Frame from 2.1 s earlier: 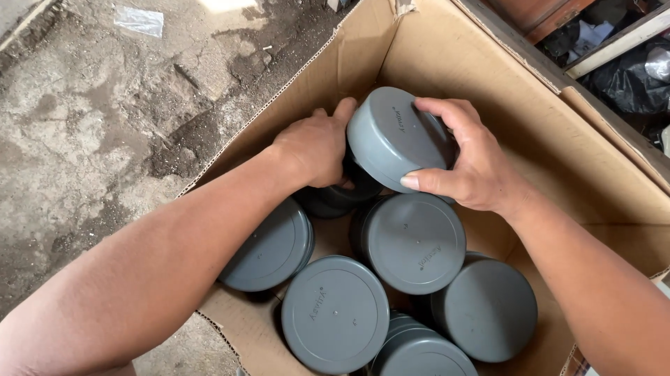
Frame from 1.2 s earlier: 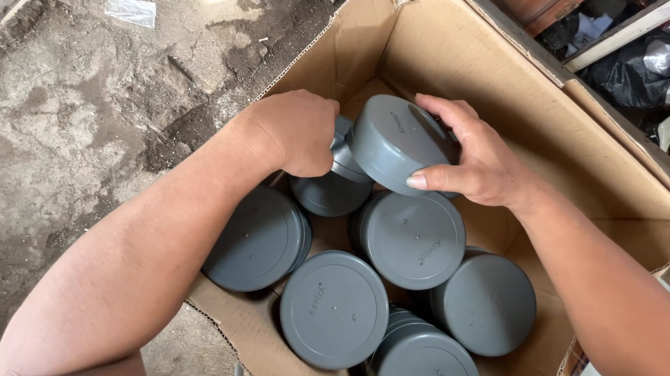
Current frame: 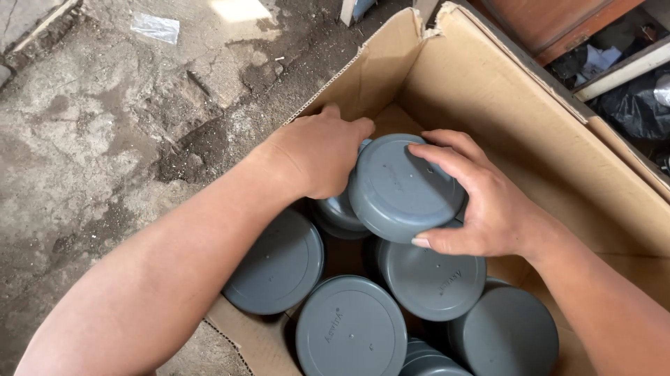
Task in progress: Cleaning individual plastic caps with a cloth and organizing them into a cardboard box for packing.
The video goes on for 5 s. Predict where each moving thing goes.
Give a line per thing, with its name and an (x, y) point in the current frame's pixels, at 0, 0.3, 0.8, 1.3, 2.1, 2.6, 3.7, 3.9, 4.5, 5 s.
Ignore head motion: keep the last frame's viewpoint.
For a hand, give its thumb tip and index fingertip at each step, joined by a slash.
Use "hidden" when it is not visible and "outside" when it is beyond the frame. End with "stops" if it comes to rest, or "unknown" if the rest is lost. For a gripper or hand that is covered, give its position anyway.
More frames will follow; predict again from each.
gray plastic cap: (406, 186) (397, 194) (364, 195) (379, 192) (495, 170) (471, 186) (486, 193) (490, 195) (493, 191) (500, 214)
left hand: (329, 164)/(360, 144) (328, 208)/(349, 159) (360, 197)/(353, 150) (384, 206)/(358, 162) (486, 188)/(471, 138) (460, 193)/(454, 146) (478, 199)/(464, 180) (483, 202)/(458, 174) (496, 196)/(466, 158) (504, 222)/(474, 194)
right hand: (423, 243)/(414, 148) (413, 258)/(401, 158) (379, 264)/(379, 162) (393, 268)/(399, 157) (485, 234)/(505, 141) (467, 245)/(483, 167) (532, 233)/(526, 178) (577, 246)/(575, 184) (518, 270)/(521, 195) (528, 273)/(517, 213)

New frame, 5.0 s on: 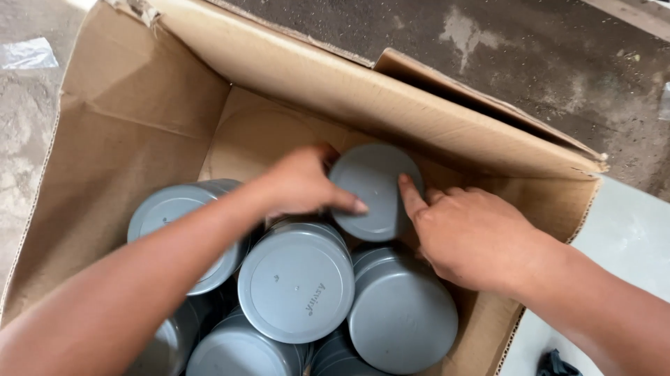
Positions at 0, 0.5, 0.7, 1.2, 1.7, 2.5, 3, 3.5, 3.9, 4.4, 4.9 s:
gray plastic cap: (376, 192) (427, 210) (428, 212) (418, 222) stops
left hand: (366, 212)/(350, 173) (417, 236)/(409, 171) (425, 236)/(411, 165) (430, 252)/(448, 196) outside outside outside outside outside outside outside
right hand: (421, 248)/(404, 177) (459, 230)/(431, 206) (485, 234)/(449, 212) (485, 268)/(482, 247) outside outside outside outside outside outside outside

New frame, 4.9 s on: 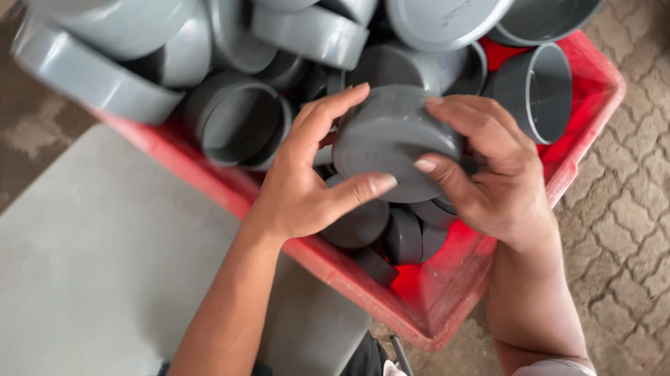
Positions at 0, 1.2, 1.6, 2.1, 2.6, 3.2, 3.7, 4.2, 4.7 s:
gray plastic cap: (397, 144) outside outside outside outside outside outside outside outside
dark teal cloth: hidden (287, 356) outside outside outside outside outside outside outside
left hand: (386, 181)/(365, 92) outside outside outside outside outside outside outside outside
right hand: (421, 162)/(435, 106) outside outside outside outside outside outside outside outside

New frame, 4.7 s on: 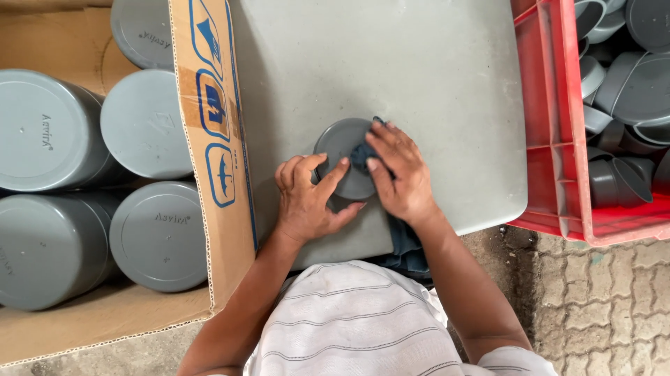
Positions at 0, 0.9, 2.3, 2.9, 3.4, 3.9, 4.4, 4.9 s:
gray plastic cap: (353, 158) (344, 143) (354, 146) (349, 145) (348, 146) (344, 145) (349, 143) (353, 143)
dark teal cloth: (396, 209) (385, 198) (390, 202) (384, 191) stops
left hand: (361, 202)/(347, 161) (348, 184)/(335, 143) (358, 199)/(341, 159) (350, 190)/(333, 148) (353, 187)/(329, 135) (357, 182)/(334, 129) (359, 184)/(339, 129) (362, 187)/(341, 138)
right hand: (371, 160)/(368, 135) (357, 150)/(361, 120) (359, 142)/(362, 120) (358, 148)/(361, 123) (355, 154)/(358, 129) (347, 170)/(348, 148) (351, 164)/(353, 141) (355, 159)/(358, 138)

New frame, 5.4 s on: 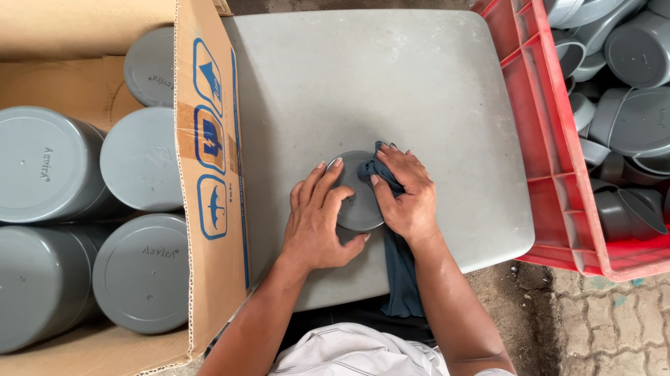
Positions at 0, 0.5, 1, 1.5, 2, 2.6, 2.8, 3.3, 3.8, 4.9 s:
gray plastic cap: (358, 189) (352, 184) (362, 188) (361, 192) (358, 187) (359, 178) (361, 180) (358, 182) (362, 205) (370, 203)
dark teal cloth: (394, 230) (386, 230) (394, 234) (394, 231) (392, 232) (392, 232) (390, 237) (391, 244) (395, 253) (397, 249)
left hand: (364, 237)/(350, 194) (362, 226)/(345, 189) (370, 237)/(356, 189) (368, 238)/(358, 176) (365, 234)/(351, 174) (362, 223)/(346, 170) (358, 227)/(344, 164) (355, 226)/(343, 171) (367, 258)/(352, 179) (371, 260)/(356, 185)
right hand: (375, 176)/(378, 155) (359, 196)/(360, 175) (369, 195)/(371, 173) (363, 200)/(364, 177) (358, 201)/(361, 178) (357, 196)/(360, 173) (356, 197)/(362, 174) (355, 195)/(358, 173) (363, 217)/(367, 195) (376, 205)/(380, 183)

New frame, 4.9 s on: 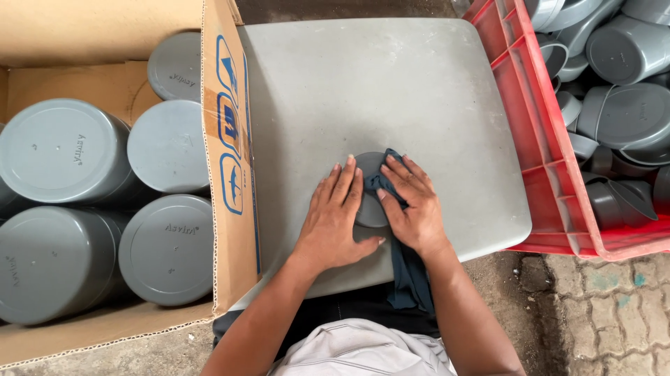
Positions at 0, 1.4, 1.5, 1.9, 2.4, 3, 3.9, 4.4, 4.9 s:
gray plastic cap: (374, 188) (363, 189) (365, 192) (359, 183) (365, 187) (362, 191) (363, 188) (359, 192) (353, 192)
dark teal cloth: (401, 230) (390, 224) (391, 229) (389, 221) (399, 230) (391, 225) (391, 225) (388, 222) (376, 217)
left hand: (377, 243)/(360, 171) (363, 234)/(349, 178) (365, 238)/(351, 178) (363, 230)/(349, 184) (369, 234)/(358, 197) (362, 236)/(346, 178) (365, 235)/(345, 174) (358, 237)/(351, 177) (356, 234)/(348, 181)
right hand: (380, 190)/(383, 168) (363, 206)/(365, 184) (364, 218)/(365, 196) (362, 191)/(365, 167) (375, 195)/(376, 176) (361, 197)/(365, 175) (362, 207)/(362, 183) (353, 222)/(354, 197) (347, 231)/(356, 194)

